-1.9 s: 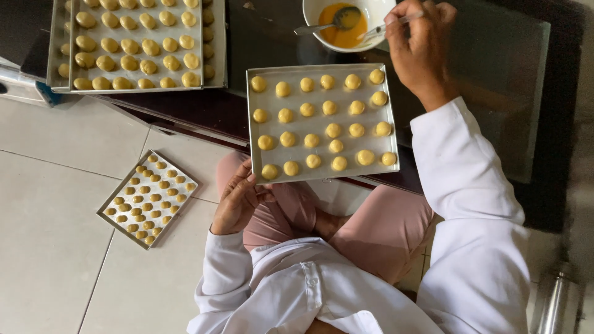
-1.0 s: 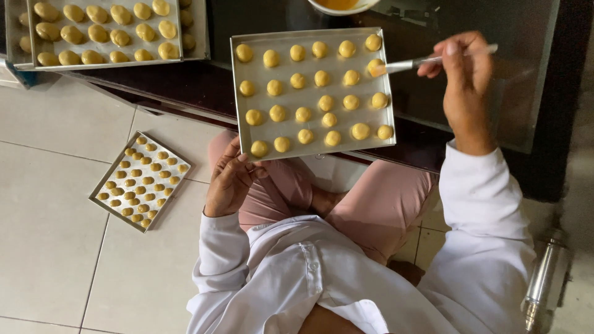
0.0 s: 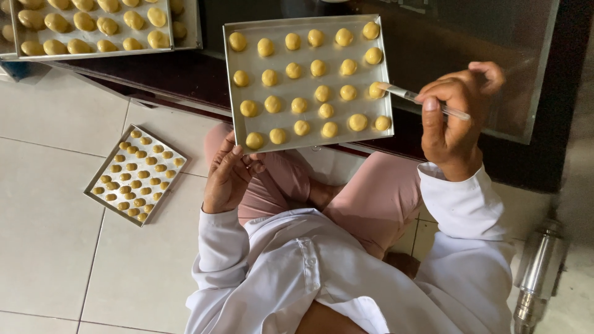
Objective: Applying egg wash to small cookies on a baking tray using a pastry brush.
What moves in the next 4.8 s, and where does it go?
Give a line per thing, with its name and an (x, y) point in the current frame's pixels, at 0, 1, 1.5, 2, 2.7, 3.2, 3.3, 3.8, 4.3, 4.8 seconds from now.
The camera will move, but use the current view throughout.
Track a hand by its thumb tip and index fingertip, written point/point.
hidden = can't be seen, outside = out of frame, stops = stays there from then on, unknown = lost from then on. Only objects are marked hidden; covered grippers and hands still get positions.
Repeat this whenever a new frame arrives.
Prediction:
pastry brush with clear handle: (422, 100) (420, 92) outside outside (396, 139) (400, 136) (394, 142) (400, 138) (390, 49) outside
right hand: (430, 99)/(421, 100) (432, 84)/(424, 91) outside outside (395, 135)/(393, 137) (403, 137)/(400, 135) (391, 144)/(390, 141) (408, 132)/(406, 136) unknown

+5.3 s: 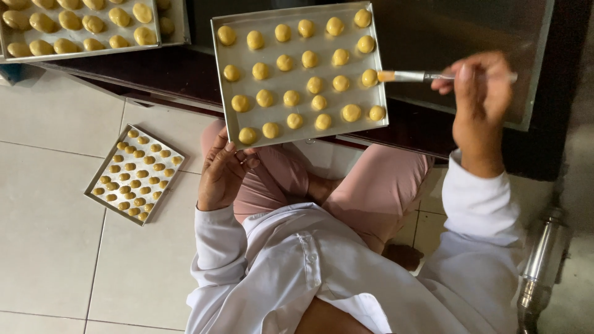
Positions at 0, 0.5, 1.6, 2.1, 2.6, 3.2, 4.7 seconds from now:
pastry brush with clear handle: (444, 77) (419, 121) (432, 67) outside outside (341, 125) (316, 95)
left hand: (229, 147)/(236, 127) (227, 145)/(235, 126) (230, 147)/(237, 125) (232, 146)/(239, 123) (239, 145)/(244, 123) (246, 145)/(251, 124) (244, 146)/(248, 124)
right hand: (459, 69)/(458, 64) (408, 127)/(415, 125) (443, 57)/(441, 56) outside outside (339, 127)/(346, 125) (316, 96)/(319, 94)

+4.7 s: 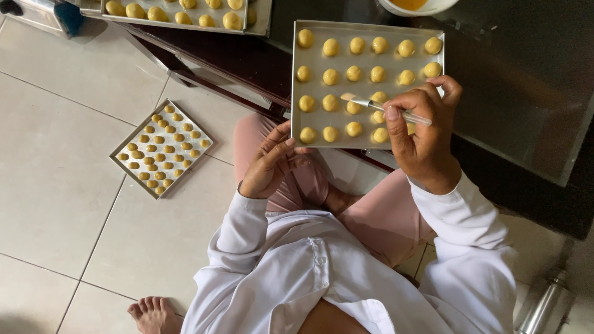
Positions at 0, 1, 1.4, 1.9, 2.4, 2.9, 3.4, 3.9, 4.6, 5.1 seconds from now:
pastry brush with clear handle: (385, 109) (369, 112) (375, 146) (366, 146) (351, 152) (352, 147) (351, 113) (361, 116) (479, 115) (454, 142)
metal baking tray with 25 cookies: (368, 85) (368, 86) (367, 86) (368, 90) (367, 89) (370, 89) (364, 91) (368, 91) (374, 95) (326, 120)
left hand: (290, 142)/(296, 123) (290, 142)/(296, 122) (290, 141)/(296, 122) (292, 141)/(298, 122) (292, 140)/(299, 121) (292, 141)/(299, 122) (293, 141)/(300, 122) (293, 141)/(300, 123) (293, 140)/(295, 117) (255, 183)/(253, 153)
right hand: (387, 109)/(387, 108) (368, 114)/(369, 109) (377, 146)/(376, 145) (364, 145)/(364, 145) (351, 155)/(351, 152) (353, 149)/(350, 147) (351, 115)/(349, 110) (364, 114)/(360, 113) (443, 129)/(480, 123) (429, 156)/(464, 151)

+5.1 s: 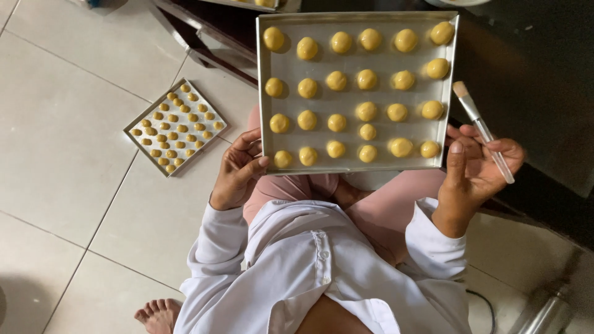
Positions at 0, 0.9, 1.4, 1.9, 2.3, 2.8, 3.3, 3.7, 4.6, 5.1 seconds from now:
pastry brush with clear handle: (484, 131) (281, 87) (219, 94) (202, 99) (201, 105) (283, 109) outside hidden hidden (571, 180)
metal baking tray with 25 cookies: (355, 94) (141, 145) (118, 130) (120, 129) (121, 129) (188, 147) stops
metal baking tray with 42 cookies: (243, 3) (243, 3) (243, 3) (243, 3) (243, 3) (243, 3) (243, 3) outside outside (409, 130)
left hand: (266, 164)/(266, 132) (209, 195)/(190, 180) (218, 155)/(199, 159) (211, 145)/(197, 155) (207, 141)/(201, 151) (208, 120)/(212, 126) outside outside outside (276, 54)/(291, 47)
right hand: (454, 145)/(494, 141) (281, 105)/(295, 92) (210, 111)/(226, 96) (198, 116)/(207, 105) (200, 120)/(205, 111) (303, 144)/(294, 127) outside outside unknown

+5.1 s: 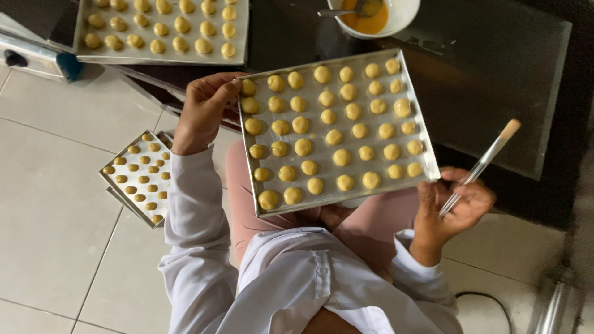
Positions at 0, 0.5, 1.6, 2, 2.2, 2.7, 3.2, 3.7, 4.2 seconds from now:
pastry brush with clear handle: (480, 167) (447, 193) (487, 44) (435, 5) (448, 5) (459, 24) (385, 67) (382, 70) (363, 64)
metal baking tray with 42 cookies: (334, 132) (343, 131) (360, 130) (361, 125) (361, 126) (362, 122) (364, 124) (362, 124) (356, 123)
left hand: (235, 82)/(248, 77) (270, 89)/(273, 78) (282, 165)/(289, 145) (285, 173)/(289, 142) (286, 177)/(290, 143) (288, 176)/(291, 142) (288, 179)/(293, 146) (291, 183)/(289, 143) (288, 175)/(282, 137)
right hand: (422, 182)/(463, 188) (399, 198)/(430, 211) (506, 41)/(482, 35) outside outside (482, 2)/(475, 18) (386, 67)/(388, 66) (381, 70)/(381, 74) (361, 67)/(363, 68)

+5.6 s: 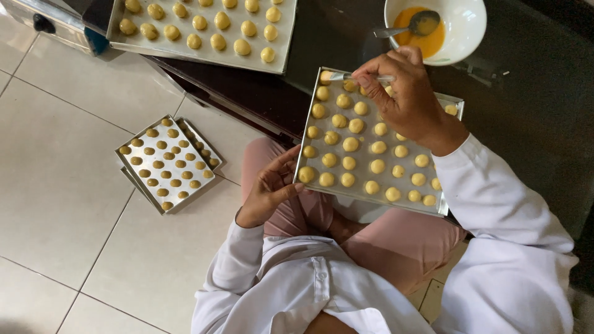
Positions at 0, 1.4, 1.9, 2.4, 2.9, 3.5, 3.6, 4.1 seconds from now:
pastry brush with clear handle: (360, 77) (366, 87) (364, 89) (357, 105) (363, 106) (364, 102) (365, 101) (458, 27)
right hand: (361, 81)/(361, 80) (370, 84)/(371, 85) (365, 91)/(369, 90) (363, 105)/(365, 102) (369, 107)/(369, 103) (370, 104)/(370, 100) (368, 102)/(367, 100) (459, 10)/(464, 18)

